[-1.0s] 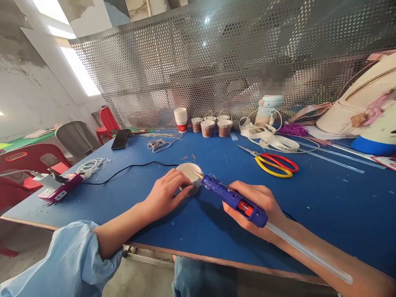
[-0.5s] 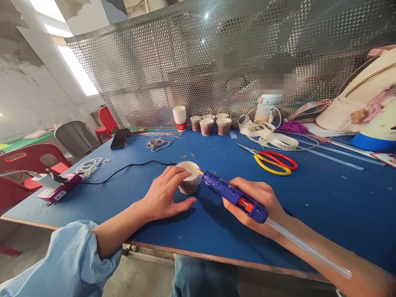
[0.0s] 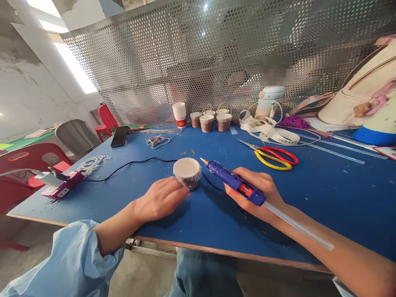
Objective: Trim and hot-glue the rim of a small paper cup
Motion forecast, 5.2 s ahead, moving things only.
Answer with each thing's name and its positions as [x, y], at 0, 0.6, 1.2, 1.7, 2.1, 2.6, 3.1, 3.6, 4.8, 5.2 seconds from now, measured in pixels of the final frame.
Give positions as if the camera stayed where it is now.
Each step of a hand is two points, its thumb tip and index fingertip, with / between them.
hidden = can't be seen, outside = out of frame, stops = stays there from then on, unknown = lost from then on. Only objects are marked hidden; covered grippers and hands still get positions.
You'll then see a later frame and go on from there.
blue hot glue gun: [236, 182] [229, 179] [239, 169] [242, 161] [240, 162] [247, 162] [243, 161] [244, 163] [217, 169] [221, 171]
small brown paper cup with white trim: [187, 173] [187, 173] [187, 173] [187, 173] [187, 173] [187, 173] [187, 173] [187, 173] [192, 162] [192, 162]
left hand: [183, 193]/[188, 194] [190, 200]/[188, 203] [87, 166]/[90, 161] [79, 140]/[84, 152] [88, 139]/[90, 150] [219, 251]/[224, 217] [113, 174]/[116, 173] [158, 159]/[169, 154] [184, 154]/[189, 154] [184, 158]/[191, 156]
right hand: [227, 183]/[231, 187] [225, 184]/[227, 183] [233, 173]/[236, 171] [240, 167]/[244, 166] [240, 168]/[243, 167] [245, 167]/[248, 167] [242, 168]/[246, 168] [243, 168]/[246, 169] [208, 173]/[215, 180] [212, 174]/[218, 183]

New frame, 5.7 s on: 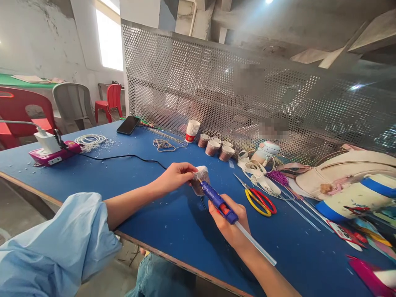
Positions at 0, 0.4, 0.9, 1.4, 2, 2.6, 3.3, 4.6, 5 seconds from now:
blue hot glue gun: [218, 202] [220, 203] [221, 202] [220, 203] [226, 203] [228, 202] [232, 202] [237, 216] [233, 217]
small brown paper cup with white trim: [200, 181] [200, 180] [200, 181] [199, 180] [198, 182] [195, 186] stops
left hand: [196, 176]/[199, 175] [195, 177]/[199, 177] [194, 178]/[198, 178] [196, 177]/[196, 179] [197, 175]/[194, 178] [196, 183]/[194, 185] [195, 199]/[202, 194] [194, 195]/[198, 191] [196, 194]/[192, 198]
right hand: [211, 202]/[216, 211] [213, 201]/[217, 211] [214, 202]/[219, 211] [213, 204]/[218, 213] [217, 202]/[220, 215] [219, 201]/[223, 213] [223, 199]/[228, 212] [226, 214]/[233, 227] [224, 216]/[230, 227]

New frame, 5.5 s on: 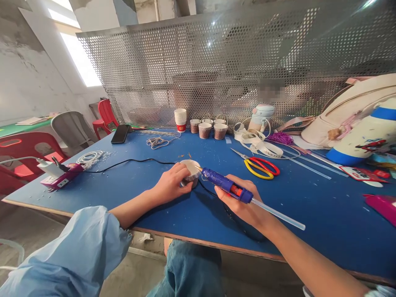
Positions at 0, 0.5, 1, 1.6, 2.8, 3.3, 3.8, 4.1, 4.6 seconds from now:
blue hot glue gun: [227, 186] [228, 184] [222, 186] [218, 189] [217, 191] [220, 191] stops
left hand: [190, 180]/[188, 182] [187, 171]/[187, 177] [187, 167]/[187, 169] [188, 169]/[188, 174] [189, 169]/[187, 175] [182, 172]/[180, 174] [191, 180]/[186, 183] stops
right hand: [218, 186]/[228, 196] [218, 185]/[227, 194] [213, 188]/[222, 196] [210, 191]/[218, 199] [213, 193]/[217, 198] [213, 192]/[220, 198] [215, 191]/[220, 198] stops

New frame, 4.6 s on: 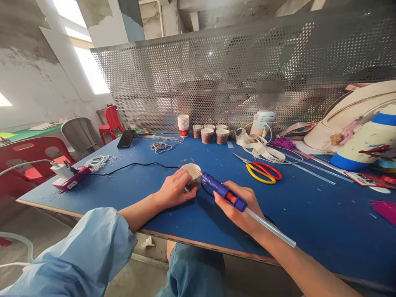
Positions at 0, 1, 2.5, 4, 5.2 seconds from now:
blue hot glue gun: [223, 191] [226, 190] [221, 193] [217, 197] [222, 194]
left hand: [195, 186]/[190, 186] [196, 193]/[193, 178] [187, 167]/[194, 176] [193, 175]/[192, 177] [192, 172]/[189, 176]

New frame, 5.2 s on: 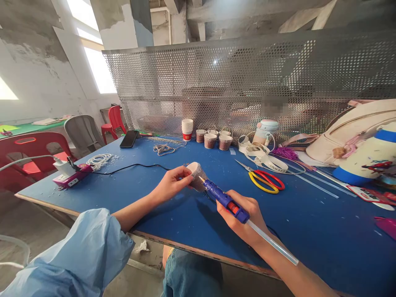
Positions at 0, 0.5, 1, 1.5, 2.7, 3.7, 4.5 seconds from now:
small brown paper cup with white trim: [197, 176] [191, 176] [189, 175] [185, 173] [187, 173] [191, 172] [195, 180]
left hand: [196, 177]/[193, 180] [192, 183]/[190, 186] [192, 182]/[192, 184] [194, 185]/[191, 184] [182, 189]/[185, 181] [181, 173]/[187, 171] [192, 179]/[196, 177]
right hand: [220, 202]/[227, 210] [221, 200]/[227, 207] [222, 198]/[228, 206] [221, 199]/[227, 206] [223, 200]/[227, 204] [216, 204]/[218, 205] [217, 202]/[222, 208]

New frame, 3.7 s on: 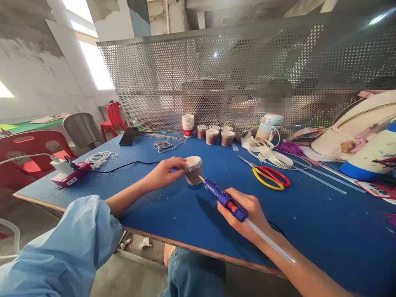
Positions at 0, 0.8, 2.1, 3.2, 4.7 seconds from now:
small brown paper cup with white trim: [193, 170] [198, 178] [200, 178] stops
left hand: [183, 170]/[189, 169] [195, 177]/[198, 175] [196, 179]/[198, 178] [193, 179]/[194, 176] [193, 183]/[198, 181]

